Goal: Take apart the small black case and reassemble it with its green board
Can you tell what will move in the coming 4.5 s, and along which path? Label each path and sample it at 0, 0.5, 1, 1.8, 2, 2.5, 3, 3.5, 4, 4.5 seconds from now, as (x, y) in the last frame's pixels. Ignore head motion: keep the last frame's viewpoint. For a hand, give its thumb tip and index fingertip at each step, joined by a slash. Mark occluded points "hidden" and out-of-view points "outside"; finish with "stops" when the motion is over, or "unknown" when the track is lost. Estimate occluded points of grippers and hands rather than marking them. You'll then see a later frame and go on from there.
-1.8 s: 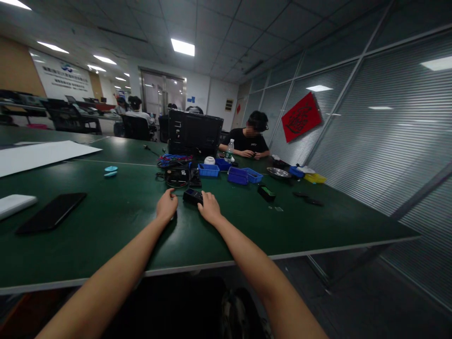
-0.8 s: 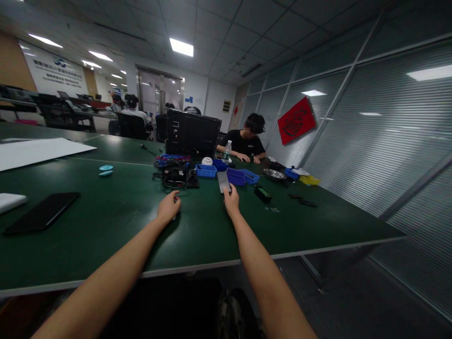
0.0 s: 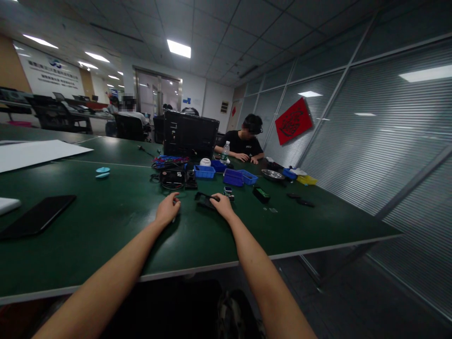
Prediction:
small black case: (206, 202) (200, 209) (200, 210) (200, 210) (200, 210) (198, 208) (198, 209) (197, 208) (197, 207) (214, 198)
green circuit board with display: (229, 192) (228, 193) (217, 196) (212, 197) (212, 196) (205, 190) (199, 201) (197, 202) (197, 204) (214, 195)
left hand: (179, 202)/(179, 194) (192, 207)/(193, 197) (193, 209)/(195, 202) (193, 213)/(194, 207) (193, 214)/(193, 198) (193, 215)/(190, 203) (193, 214)/(190, 203) (192, 214)/(189, 197) stops
right hand: (210, 200)/(210, 199) (230, 192)/(233, 195) (222, 194)/(227, 193) (213, 201)/(218, 194) (215, 201)/(218, 195) (212, 196)/(211, 190) (206, 204)/(206, 197) (207, 203)/(206, 195) (205, 207)/(204, 198) (213, 200)/(219, 197)

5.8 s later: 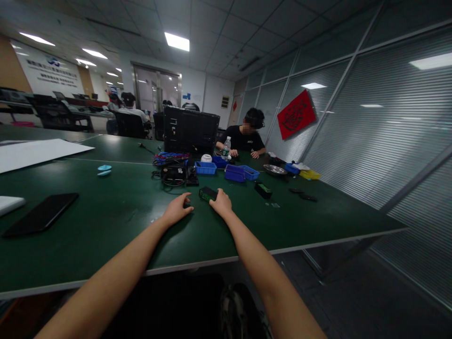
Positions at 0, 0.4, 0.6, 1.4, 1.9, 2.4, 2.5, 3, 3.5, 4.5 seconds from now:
small black case: (210, 194) (210, 194) (207, 195) (190, 197) (188, 195) (172, 193) (169, 191) (118, 190) (85, 192) (195, 196)
left hand: (192, 208)/(191, 195) (192, 208)/(191, 195) (192, 208)/(191, 195) (194, 203)/(186, 188) (193, 206)/(195, 195) (180, 201)/(178, 192) (174, 200)/(173, 192) (128, 196)/(123, 189) (98, 189)/(79, 185) (195, 199)/(189, 190)
right hand: (211, 201)/(216, 192) (212, 201)/(216, 192) (203, 203)/(209, 193) (202, 195)/(197, 197) (202, 199)/(199, 199) (205, 198)/(203, 198) (206, 198)/(204, 198) stops

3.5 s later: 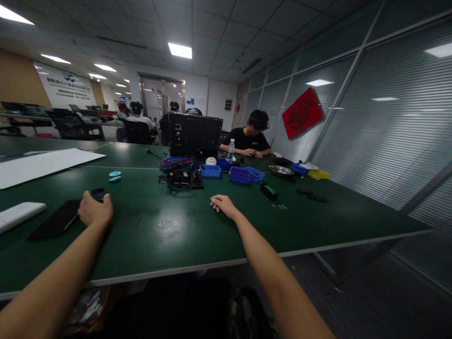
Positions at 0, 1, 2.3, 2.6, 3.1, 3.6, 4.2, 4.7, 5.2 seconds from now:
small black case: (97, 197) (200, 199) (241, 191) (229, 185) (215, 198) (214, 201) (214, 203) (210, 208) (210, 208)
left hand: (109, 194)/(92, 191) (200, 202)/(195, 192) (200, 207)/(200, 197) (200, 207)/(201, 198) (200, 207)/(201, 198) (200, 207)/(201, 198) (197, 206)/(199, 197) (204, 212)/(203, 196) (204, 212)/(202, 198)
right hand: (212, 200)/(210, 201) (213, 198)/(211, 199) (240, 192)/(248, 190) (236, 186)/(236, 185) (217, 199)/(220, 192) (219, 194)/(220, 193) (217, 196)/(217, 199) (224, 191)/(222, 192) (240, 192)/(244, 195)

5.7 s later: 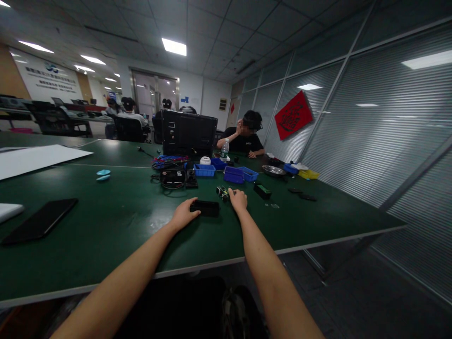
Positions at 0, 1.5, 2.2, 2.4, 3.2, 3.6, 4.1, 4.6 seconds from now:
small black case: (205, 208) (206, 209) (204, 208) (204, 207) (204, 206) (204, 205) (230, 195) (229, 193)
green circuit board with display: (223, 193) (220, 193) (206, 197) (205, 198) (203, 202) (204, 202) (231, 192) (229, 191)
right hand: (229, 189)/(233, 192) (221, 197)/(225, 192) (213, 199)/(211, 192) (212, 201)/(210, 193) (210, 204)/(208, 195) (209, 208)/(207, 199) (232, 192)/(237, 192) (230, 194)/(234, 192)

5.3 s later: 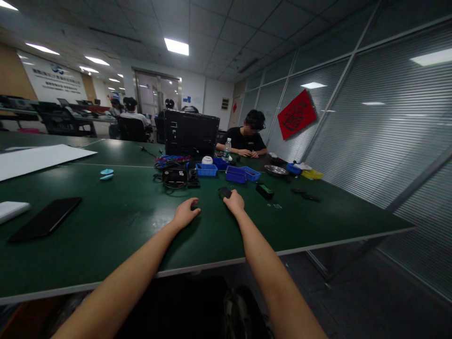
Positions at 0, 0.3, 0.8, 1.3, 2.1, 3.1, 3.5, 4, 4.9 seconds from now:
small black case: (225, 194) (219, 194) (217, 197) (209, 200) (194, 197) (148, 195) (98, 197) (109, 195) (202, 201)
left hand: (199, 210)/(198, 200) (199, 210)/(198, 200) (199, 210)/(199, 200) (200, 206)/(196, 197) (194, 205)/(185, 191) (147, 201)/(138, 194) (109, 200)/(86, 201) (118, 197)/(100, 197) (200, 201)/(198, 195)
right hand: (225, 198)/(230, 194) (220, 199)/(221, 192) (221, 192)/(224, 192) (210, 198)/(212, 195) (204, 205)/(199, 201) (210, 202)/(206, 200) (210, 202)/(206, 200) (210, 201)/(206, 200) (212, 198)/(208, 197)

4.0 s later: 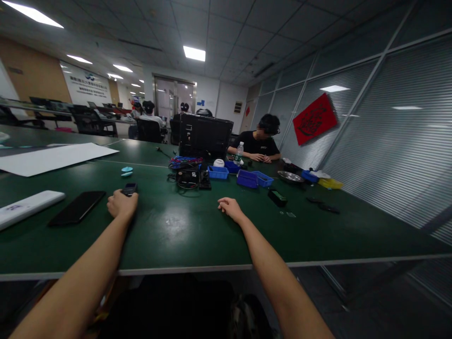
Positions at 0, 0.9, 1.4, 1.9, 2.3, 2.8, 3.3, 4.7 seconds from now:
small black case: (129, 191) (214, 203) (214, 200) (243, 197) (244, 196) (244, 196) (244, 196) (228, 200)
left hand: (137, 194)/(121, 192) (212, 203)/(210, 197) (200, 205)/(204, 199) stops
right hand: (221, 204)/(218, 202) (223, 201)/(220, 200) (214, 207)/(220, 192) (239, 201)/(250, 193) (241, 201)/(249, 194) (241, 200)/(249, 197) (243, 199)/(249, 197) (239, 194)/(235, 199)

